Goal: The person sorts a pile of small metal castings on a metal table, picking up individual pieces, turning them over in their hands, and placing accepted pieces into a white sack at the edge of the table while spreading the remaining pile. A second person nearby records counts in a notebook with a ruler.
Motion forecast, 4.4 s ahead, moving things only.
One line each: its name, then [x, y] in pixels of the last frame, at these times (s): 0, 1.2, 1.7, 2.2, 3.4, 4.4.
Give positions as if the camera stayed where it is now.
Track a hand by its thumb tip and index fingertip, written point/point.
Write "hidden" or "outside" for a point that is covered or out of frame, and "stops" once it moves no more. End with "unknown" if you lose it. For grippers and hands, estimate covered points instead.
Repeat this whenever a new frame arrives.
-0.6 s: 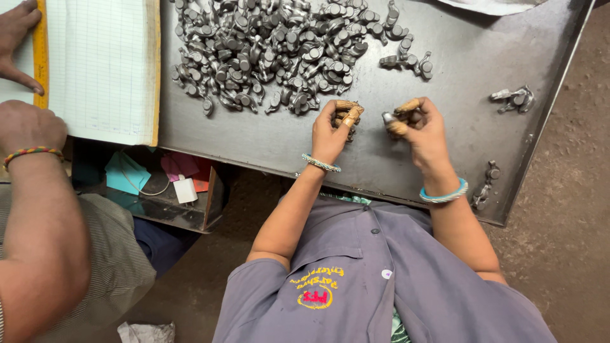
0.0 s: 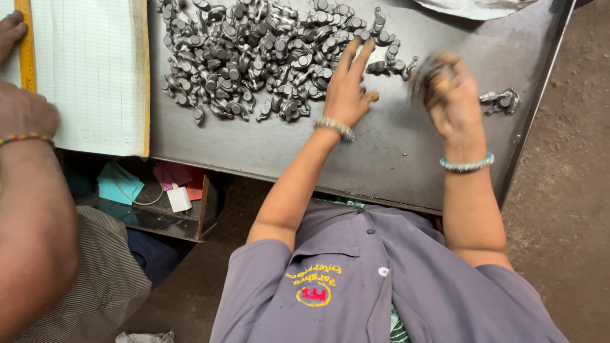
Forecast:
handful of metal castings: hidden [393, 144] [386, 164] [383, 141] [369, 124] [390, 153]
left hand: [378, 96]/[372, 40] [383, 156]/[380, 134] [370, 154]/[369, 150] [354, 133]/[348, 120] [342, 126]/[353, 98] [368, 141]/[368, 137]
right hand: [424, 79]/[428, 69] [402, 147]/[407, 132] [390, 158]/[391, 152] [377, 150]/[393, 124] [371, 129]/[367, 121] [391, 147]/[396, 141]

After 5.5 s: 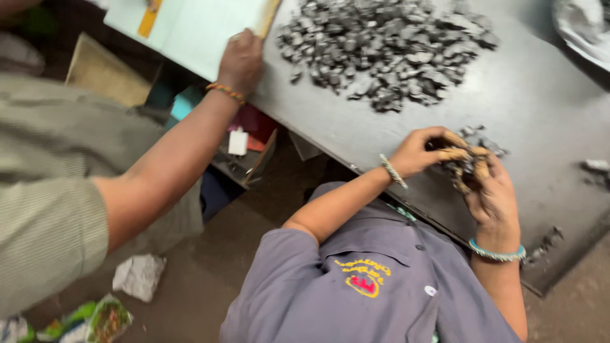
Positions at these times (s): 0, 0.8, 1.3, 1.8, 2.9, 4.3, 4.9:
pile of small metal castings: [383, 50] [383, 50] [377, 45] [382, 34] [442, 90] [424, 91] [427, 87]
handful of metal castings: [463, 166] [561, 97] hidden hidden hidden hidden hidden
small metal casting: hidden hidden hidden hidden hidden [491, 176] [460, 203]
left hand: [459, 153]/[465, 144] [418, 126]/[412, 98] [372, 95]/[335, 41] [357, 89]/[323, 34] [348, 15]/outside [401, 161]/[404, 122] [399, 143]/[402, 106]
right hand: [479, 159]/[472, 151] [568, 90]/[570, 78] [373, 59]/[378, 15] [347, 55]/[343, 15] [466, 160]/[479, 131] [475, 170]/[494, 162] [461, 202]/[465, 194]

